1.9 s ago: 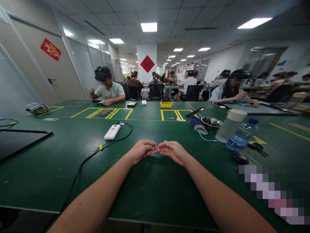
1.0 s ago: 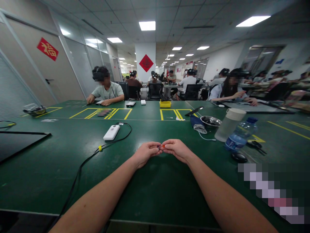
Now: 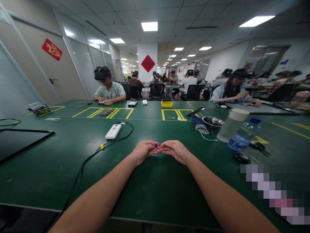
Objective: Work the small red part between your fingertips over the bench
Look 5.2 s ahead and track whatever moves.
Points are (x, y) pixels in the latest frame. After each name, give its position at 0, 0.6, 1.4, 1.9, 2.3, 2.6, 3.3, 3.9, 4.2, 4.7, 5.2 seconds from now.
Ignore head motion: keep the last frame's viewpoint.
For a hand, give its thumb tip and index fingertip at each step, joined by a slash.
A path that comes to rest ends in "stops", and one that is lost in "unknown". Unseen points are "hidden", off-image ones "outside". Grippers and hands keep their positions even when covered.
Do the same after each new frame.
small metal and black component: (158, 148) (157, 147) (156, 146) (156, 145) (156, 145) (156, 144) (155, 150) (153, 144) (155, 148) (153, 145) (151, 145)
right hand: (165, 143)/(162, 146) (163, 149)/(162, 147) (164, 146)/(162, 138) (164, 147)/(161, 139) (164, 147)/(161, 140) (163, 147)/(162, 140) (163, 152)/(161, 150) (166, 146)/(163, 144) (165, 150)/(159, 148) (163, 150)/(160, 148) (166, 148)/(161, 143)

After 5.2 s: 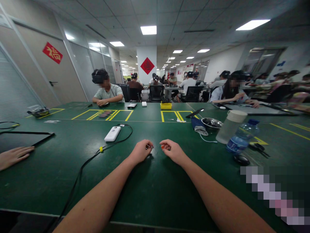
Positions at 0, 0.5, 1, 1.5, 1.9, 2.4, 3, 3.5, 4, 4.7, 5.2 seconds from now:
small metal and black component: (151, 147) (155, 152) (155, 151) (155, 150) (156, 150) (157, 150) (152, 147) (156, 150) (155, 148) (156, 147) (158, 147)
left hand: (150, 149)/(153, 147) (154, 153)/(158, 152) (155, 153)/(158, 151) (155, 151)/(157, 149) (155, 151)/(158, 149) (156, 152)/(159, 150) (152, 149)/(154, 147) (156, 151)/(159, 150) (154, 150)/(156, 148) (155, 149)/(158, 147) (157, 148)/(158, 147)

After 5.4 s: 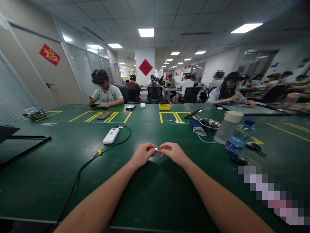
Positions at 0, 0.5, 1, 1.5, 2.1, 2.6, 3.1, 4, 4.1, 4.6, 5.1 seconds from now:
small red-orange plastic part: (160, 148) (160, 150) hidden hidden hidden hidden hidden (151, 145) (152, 145) (151, 148) hidden
small metal and black component: (157, 149) (158, 150) (158, 152) hidden hidden (158, 153) (158, 151) (163, 143) (161, 145) (163, 147) hidden
left hand: (156, 149)/(158, 149) (157, 150)/(158, 150) (157, 151)/(159, 151) (157, 149)/(158, 145) (159, 153)/(159, 149) (158, 152)/(157, 149) (158, 151)/(157, 148) (151, 146)/(150, 143) (151, 146)/(151, 144) (151, 147)/(151, 144) (157, 151)/(158, 153)
right hand: (161, 151)/(159, 149) (161, 153)/(160, 151) (159, 155)/(161, 152) (158, 157)/(154, 151) (158, 155)/(158, 149) (158, 156)/(158, 154) (159, 154)/(159, 153) (163, 147)/(163, 143) (162, 149)/(161, 146) (164, 147)/(164, 144) (163, 147)/(160, 145)

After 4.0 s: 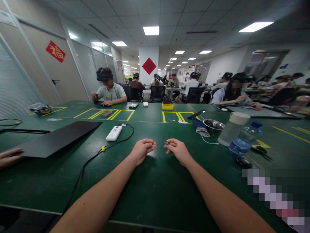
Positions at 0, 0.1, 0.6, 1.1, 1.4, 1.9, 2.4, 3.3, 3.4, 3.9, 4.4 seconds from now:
small red-orange plastic part: (154, 144) (155, 144) (154, 147) hidden hidden hidden hidden hidden hidden (160, 156) hidden
small metal and black component: (166, 143) (164, 145) (166, 146) hidden hidden hidden hidden hidden hidden hidden (163, 153)
left hand: (153, 145)/(153, 142) (154, 145)/(153, 143) (154, 146)/(154, 143) (160, 150)/(160, 153) (161, 157)/(161, 159) (111, 155)/(109, 158) (100, 160)/(96, 163) (167, 159)/(170, 156) (166, 161)/(169, 158) (157, 159)/(159, 161) (155, 154)/(157, 155)
right hand: (166, 146)/(166, 143) (165, 148)/(164, 145) (167, 147)/(167, 144) (166, 147)/(162, 144) (165, 148)/(163, 148) (164, 150)/(162, 149) (165, 150)/(163, 149) (167, 149)/(165, 149) (168, 151)/(166, 152) (160, 165)/(162, 159) (167, 158)/(161, 154)

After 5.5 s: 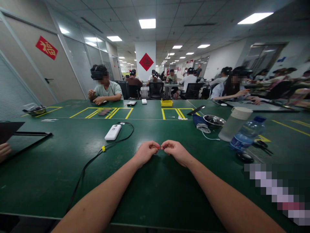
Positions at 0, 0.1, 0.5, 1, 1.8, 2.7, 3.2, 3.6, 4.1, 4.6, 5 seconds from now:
left hand: (157, 150)/(160, 148) (159, 150)/(161, 147) (159, 150)/(161, 147) (160, 150)/(162, 147) (161, 150)/(163, 148) (159, 149)/(160, 146) (158, 150)/(160, 147) (158, 149)/(158, 147) (156, 148)/(156, 146) (152, 140)/(157, 145) (150, 138)/(156, 144)
right hand: (165, 151)/(162, 147) (165, 151)/(162, 144) (165, 146)/(164, 144) (165, 148)/(163, 146) (167, 141)/(164, 147) (165, 151)/(161, 148) (165, 151)/(161, 148) (165, 150)/(162, 148) (162, 150)/(161, 147) (170, 138)/(162, 145) (166, 144)/(162, 145)

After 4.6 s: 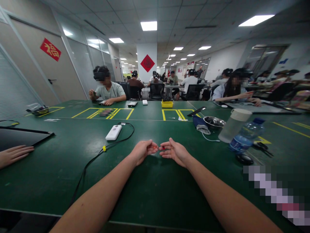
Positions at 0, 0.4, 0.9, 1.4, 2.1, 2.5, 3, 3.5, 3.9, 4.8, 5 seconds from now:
left hand: (152, 141)/(156, 146) (151, 139)/(156, 144) (152, 140)/(156, 145) (155, 142)/(159, 147) (159, 150)/(160, 148) (159, 148)/(161, 149) (156, 143)/(160, 148) (150, 138)/(156, 144) (151, 138)/(155, 143) (155, 140)/(160, 146) (155, 140)/(161, 146)
right hand: (170, 139)/(162, 145) (166, 145)/(162, 146) (164, 148)/(161, 146) (164, 150)/(162, 145) (165, 148)/(163, 145) (166, 144)/(164, 144) (169, 140)/(164, 144) stops

